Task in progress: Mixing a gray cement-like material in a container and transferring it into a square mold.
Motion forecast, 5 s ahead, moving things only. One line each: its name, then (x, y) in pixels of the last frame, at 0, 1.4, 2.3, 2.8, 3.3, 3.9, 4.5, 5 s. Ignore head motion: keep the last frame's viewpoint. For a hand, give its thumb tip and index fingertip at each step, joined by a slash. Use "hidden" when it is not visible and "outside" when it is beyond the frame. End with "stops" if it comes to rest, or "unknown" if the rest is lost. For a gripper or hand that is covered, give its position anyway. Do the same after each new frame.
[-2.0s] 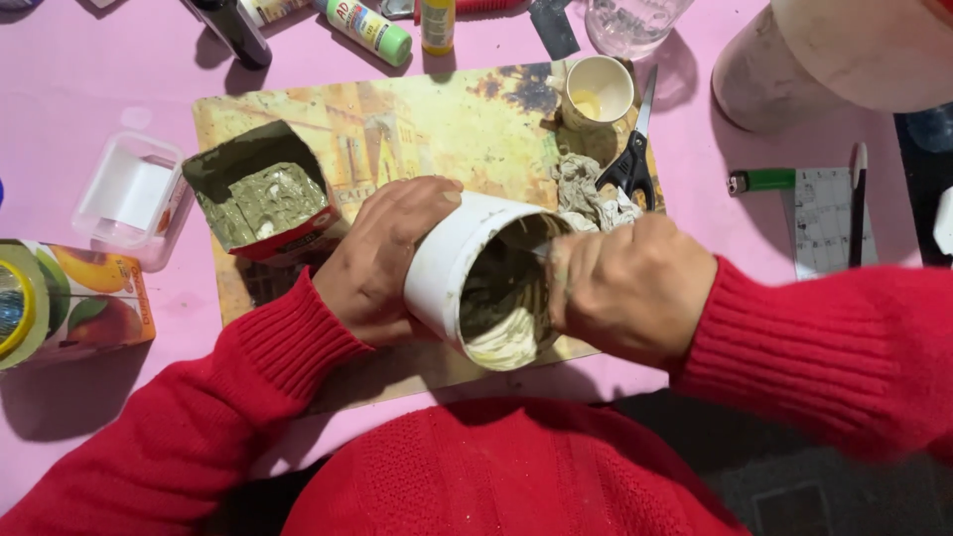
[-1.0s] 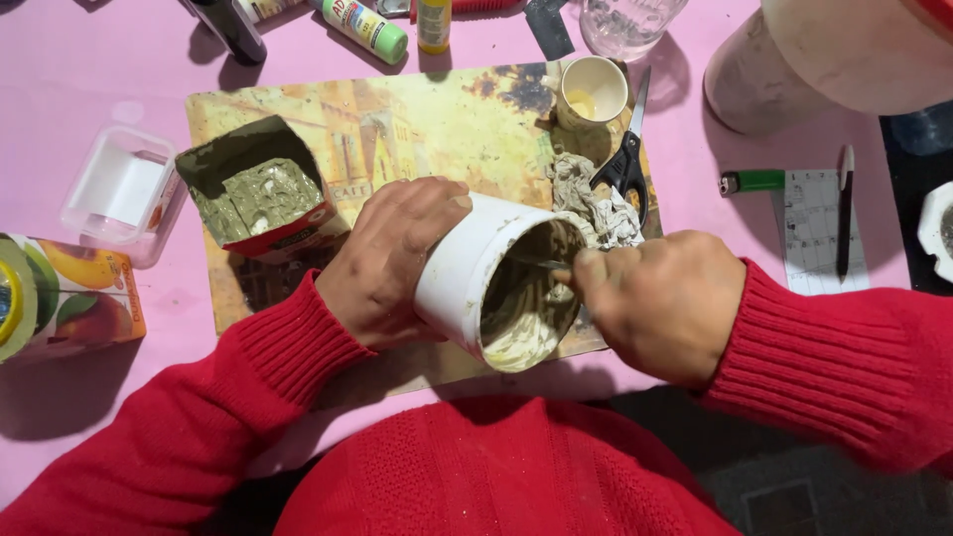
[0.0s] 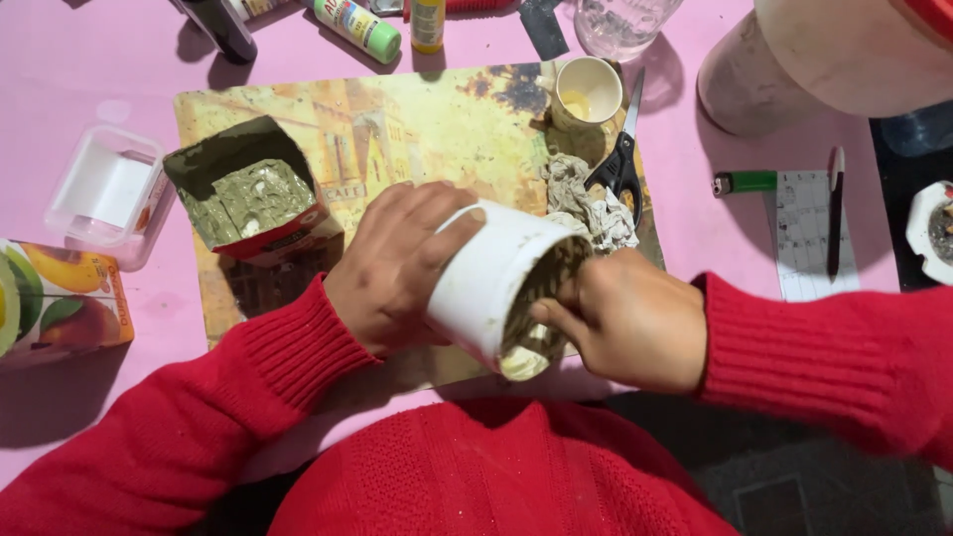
metal spoon: hidden (544, 266) (580, 284) (600, 284) (594, 298) (600, 349) (622, 307) (593, 305)
left hand: (489, 331)/(476, 214) (468, 343)/(450, 221) (471, 347)/(464, 228) (476, 345)/(469, 232) (477, 343)/(466, 229) (471, 346)/(458, 231) (475, 351)/(462, 237) (483, 350)/(470, 242)
right hand: (537, 317)/(572, 329) (580, 285)/(627, 277) (619, 313)/(616, 310) (622, 305)/(658, 308) (612, 322)/(664, 346) (657, 369)/(720, 405) (674, 353)/(709, 358) (595, 285)/(612, 274)

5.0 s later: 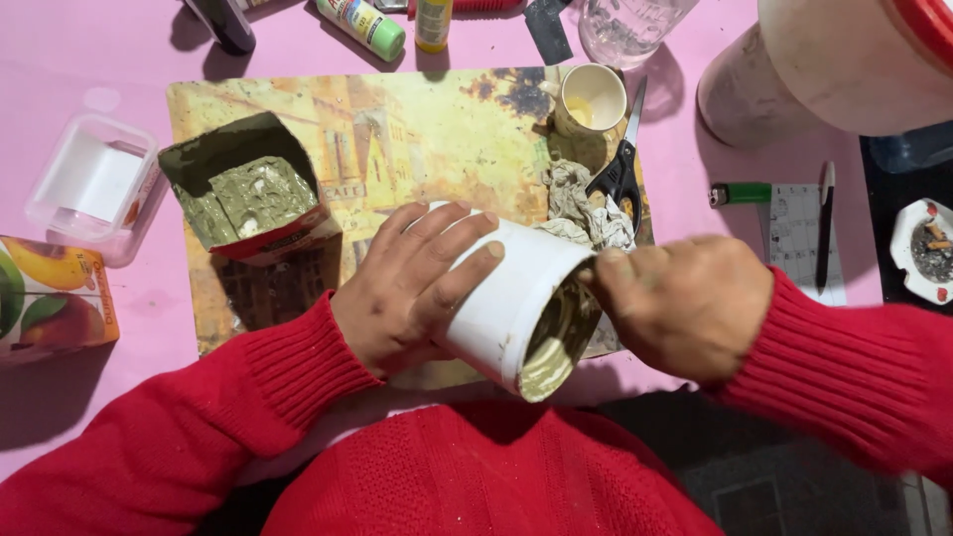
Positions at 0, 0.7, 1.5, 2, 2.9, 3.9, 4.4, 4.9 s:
white cylindrical mixing tub: (514, 302) (520, 293) (504, 246) (503, 244) (510, 268) (529, 152) (514, 156) (514, 156)
metal spoon: (598, 313) (558, 309) (587, 271) (588, 274) (599, 283) (633, 192) (651, 186) (676, 189)
square cut-carton mold: (244, 186) (244, 186) (244, 186) (244, 186) (244, 186) (244, 186) (244, 186) (312, 237)
left hand: (492, 355)/(490, 247) (473, 355)/(484, 231) (485, 326)/(448, 188) (466, 290)/(438, 177) (490, 327)/(467, 217) (527, 253)/(450, 102) (323, 264)/(122, 196) (368, 266)/(267, 200)
right hand: (602, 294)/(617, 284) (573, 318)/(619, 364) (642, 309)/(684, 322) (654, 304)/(697, 326) (645, 337)/(606, 298) (682, 215)/(686, 252) (707, 213)/(709, 238) (736, 207)/(736, 239)

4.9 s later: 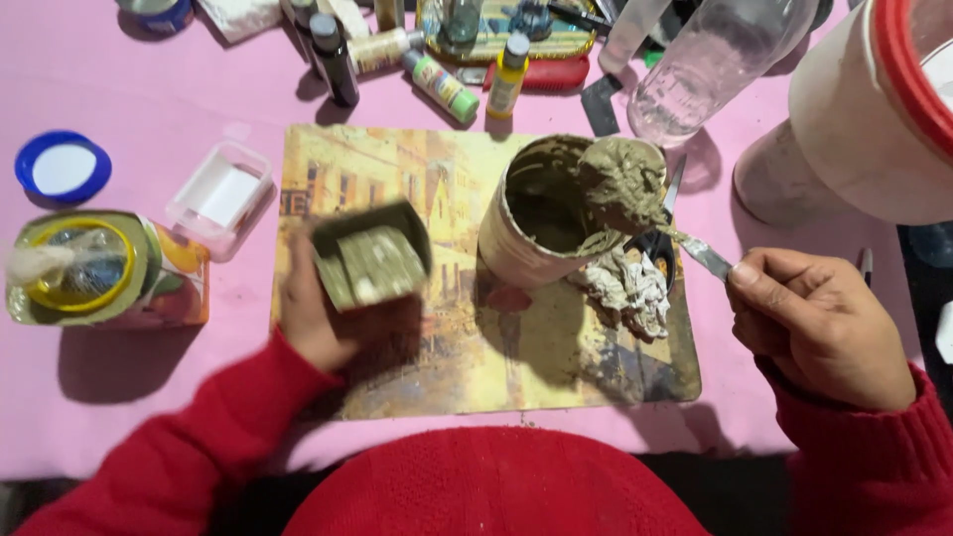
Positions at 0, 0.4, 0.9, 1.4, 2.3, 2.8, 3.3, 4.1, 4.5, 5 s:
metal spoon: (694, 249) (656, 300) (599, 339) (580, 348) (579, 355) (568, 355) (565, 346) (565, 351) (559, 343) (563, 354)
square cut-carton mold: (371, 259) (479, 321) (490, 322) (488, 325) stops
left hand: (411, 290)/(337, 224) (411, 277)/(466, 281) (437, 282)/(472, 270) (435, 276)/(475, 275) (486, 387)/(463, 277) (488, 393)/(463, 274) (500, 397)/(464, 273) (493, 384)/(469, 279) (498, 388)/(465, 279) (500, 387)/(469, 280)
right hand: (748, 270)/(748, 299) (712, 320)/(712, 349) (647, 360)/(651, 373) (632, 370)/(654, 381) (631, 387)/(685, 408) (627, 381)/(674, 404) (619, 368)/(643, 374) (614, 370)/(639, 371) (606, 372)/(625, 360) (608, 373)/(629, 362)

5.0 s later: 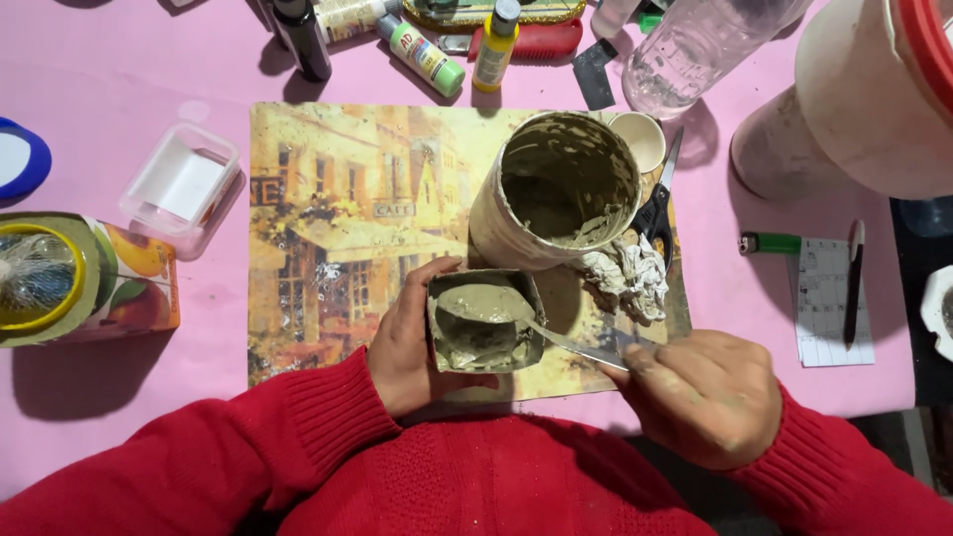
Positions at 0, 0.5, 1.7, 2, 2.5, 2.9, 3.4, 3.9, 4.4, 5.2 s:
white cylindrical mixing tub: (557, 191) (557, 191) (554, 179) (559, 183) (547, 142) (528, 155) stops
metal spoon: (566, 342) (695, 259) (573, 163) (627, 190) (642, 164) (683, 206) (568, 336) (590, 335) (597, 313) (592, 355)
square cut-carton mold: (485, 320) (471, 305) (473, 303) (473, 303) (473, 303) (473, 303) (472, 313) (483, 317) stops
left hand: (498, 375)/(463, 264) (415, 263)/(452, 261) (471, 250)/(534, 114) (495, 263)/(536, 123) (507, 238)/(510, 81) (410, 229)/(408, 166) (475, 408)/(439, 236) (418, 265)/(464, 265) (416, 264)/(468, 272) (409, 265)/(464, 273)
right hand: (613, 362)/(637, 351) (766, 280)/(786, 315) (634, 186)/(581, 166) (623, 183)/(631, 191) (725, 146)/(697, 158) (794, 192)/(745, 205) (676, 362)/(652, 344) (685, 332)/(658, 322) (677, 281)/(643, 294) (672, 374)/(653, 358)

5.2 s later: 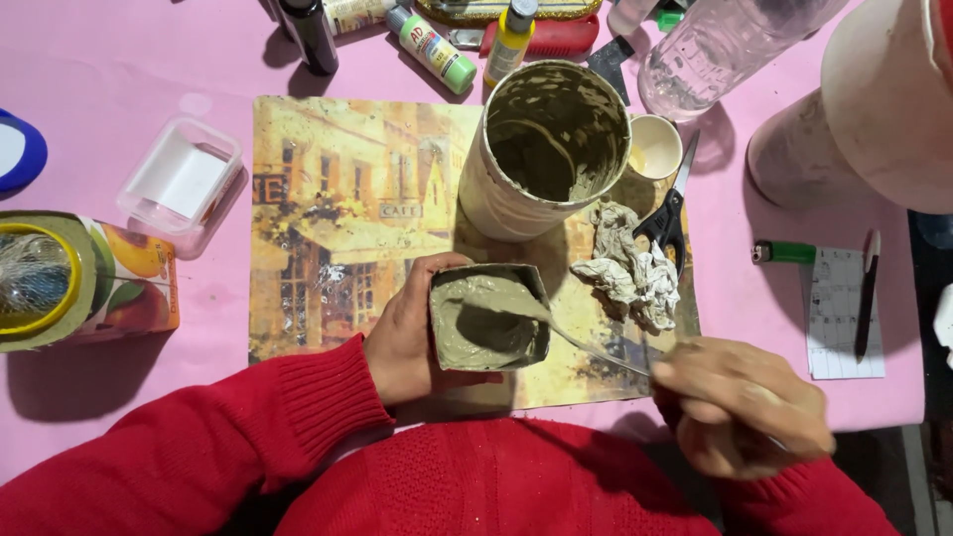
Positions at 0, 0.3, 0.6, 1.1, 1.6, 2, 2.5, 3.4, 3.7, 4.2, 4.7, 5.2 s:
metal spoon: (603, 354) (599, 360) (604, 352) (606, 359) (566, 361) (570, 361) (569, 388) (589, 398) (642, 345) (581, 290) (625, 272) (614, 258)
square cut-carton mold: (488, 317) (489, 315) (486, 315) (488, 316) (489, 318) (490, 318) (488, 326) (499, 331) (504, 308) stops
left hand: (420, 259)/(474, 269) (429, 260)/(474, 267) (446, 281)/(473, 269) (490, 355)/(473, 271) (418, 255)/(473, 267) (495, 358)/(470, 271) (500, 377)/(456, 274) (493, 379)/(458, 285) (468, 360)/(488, 249) (468, 361)/(500, 256) stops
right hand: (684, 376)/(666, 360) (700, 385)/(681, 364) (693, 370)/(677, 350) (683, 393)/(664, 367) (612, 393)/(611, 377) (626, 401)/(627, 387) (592, 457)/(613, 425) (627, 460)/(629, 425) (732, 308)/(719, 315) (602, 283)/(602, 278) (647, 275)/(638, 268) (659, 203)/(635, 228)

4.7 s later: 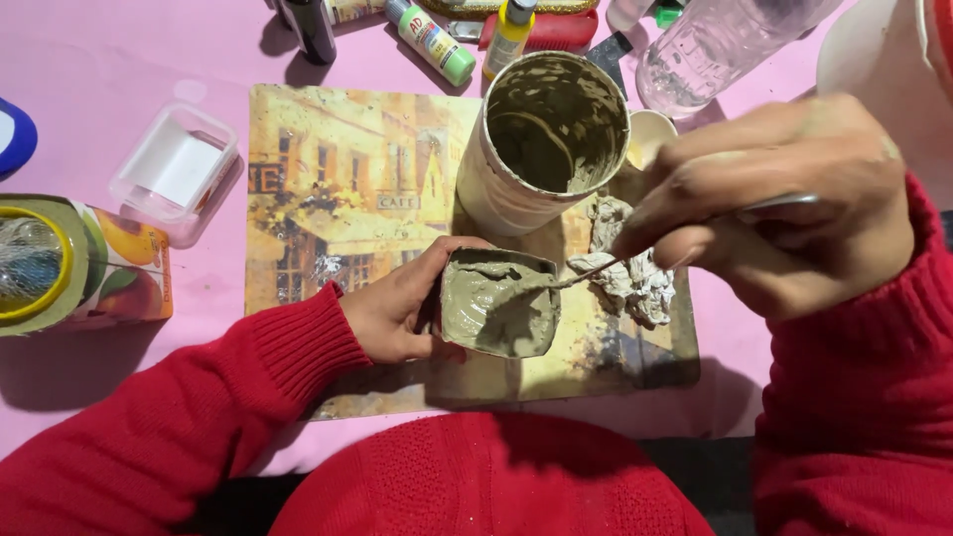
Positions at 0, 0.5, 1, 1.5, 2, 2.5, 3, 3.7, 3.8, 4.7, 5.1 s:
metal spoon: (614, 262) (606, 249) (586, 292) (593, 360) (595, 356) (608, 362) (608, 358) (759, 191) (715, 135) (597, 118) (597, 118)
square cut-carton mold: (499, 302) (501, 302) (498, 304) (498, 305) (498, 305) (498, 304) (496, 305) (496, 307) (496, 309) (518, 307) (524, 322)
left hand: (462, 355)/(491, 252) (463, 361)/(493, 250) (462, 359)/(492, 253) (464, 359)/(495, 253) (463, 360)/(491, 257) (463, 359)/(493, 255) (459, 357)/(491, 251) (487, 381)/(485, 245) (493, 361)/(485, 254) (461, 244)/(520, 259) (537, 369)/(497, 261)
right hand: (637, 265)/(627, 259) (651, 192)/(628, 218) (650, 249)/(618, 264) (665, 410)/(660, 380) (663, 391)/(660, 376) (670, 390)/(667, 373) (696, 389)/(685, 364) (952, 197)/(870, 208) (848, 126)/(805, 116) (644, 330)/(547, 244) (639, 333)/(545, 263)

